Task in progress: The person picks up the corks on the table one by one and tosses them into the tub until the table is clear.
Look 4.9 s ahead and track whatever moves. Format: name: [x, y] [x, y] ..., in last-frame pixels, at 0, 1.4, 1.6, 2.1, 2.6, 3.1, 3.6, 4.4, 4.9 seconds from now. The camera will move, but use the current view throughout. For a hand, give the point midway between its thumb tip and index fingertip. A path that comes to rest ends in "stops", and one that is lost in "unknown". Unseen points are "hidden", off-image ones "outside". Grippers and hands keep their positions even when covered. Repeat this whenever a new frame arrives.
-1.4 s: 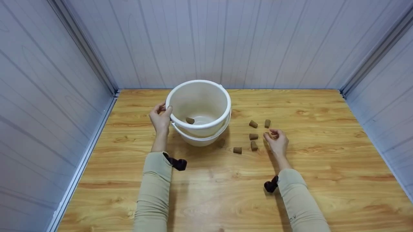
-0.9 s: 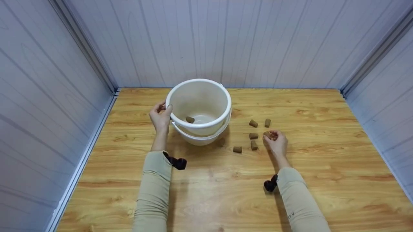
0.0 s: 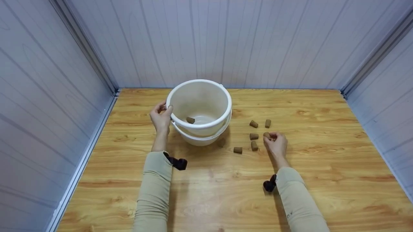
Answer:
brown cork: [267, 135] [265, 132] [265, 130] [261, 125] [254, 119] [246, 109] [234, 103] [219, 101] [212, 100]
right hand: [265, 135] [264, 132] [263, 131] [258, 124] [252, 118] [243, 108] [231, 102] [216, 100] [210, 100]

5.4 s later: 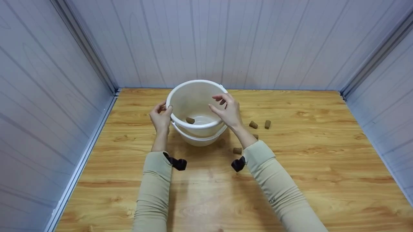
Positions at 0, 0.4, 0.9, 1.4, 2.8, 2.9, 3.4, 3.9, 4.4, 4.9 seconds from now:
right hand: [209, 101] [213, 101] [222, 105] [231, 111] [253, 133] [254, 134] [255, 142] [254, 144] stops

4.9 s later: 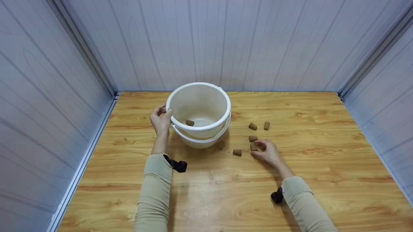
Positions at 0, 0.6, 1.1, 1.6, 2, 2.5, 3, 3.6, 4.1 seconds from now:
brown cork: [254, 147] [254, 147] [253, 147] [253, 146] [250, 143] [247, 139] [244, 133] [238, 123] [228, 116]
right hand: [251, 146] [251, 147] [251, 146] [250, 146] [248, 143] [243, 138] [242, 133] [235, 122] [225, 116]

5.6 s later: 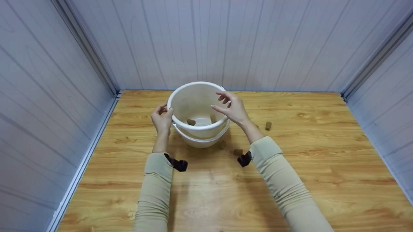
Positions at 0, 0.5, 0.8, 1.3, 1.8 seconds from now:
right hand: [213, 99] [214, 98] [218, 99] [226, 103] [235, 105]

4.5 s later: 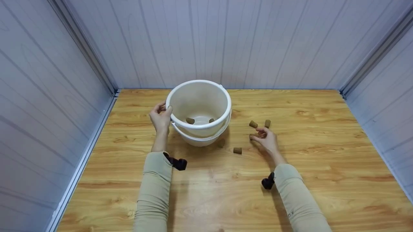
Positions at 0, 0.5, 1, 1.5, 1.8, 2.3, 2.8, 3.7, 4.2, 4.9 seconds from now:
brown cork: [253, 137] [253, 137] [253, 136] [253, 137] [252, 136] [253, 136] [252, 133] [247, 124] [243, 119] [231, 109]
right hand: [252, 132] [252, 134] [252, 135] [251, 135] [251, 136] [251, 136] [251, 133] [245, 124] [241, 118] [230, 109]

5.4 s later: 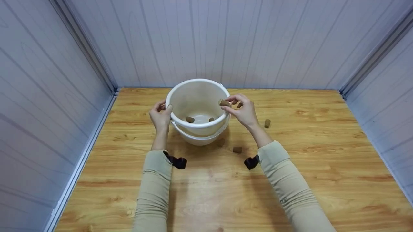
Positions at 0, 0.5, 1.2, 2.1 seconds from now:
right hand: [222, 103] [215, 102] [214, 101] [228, 99]

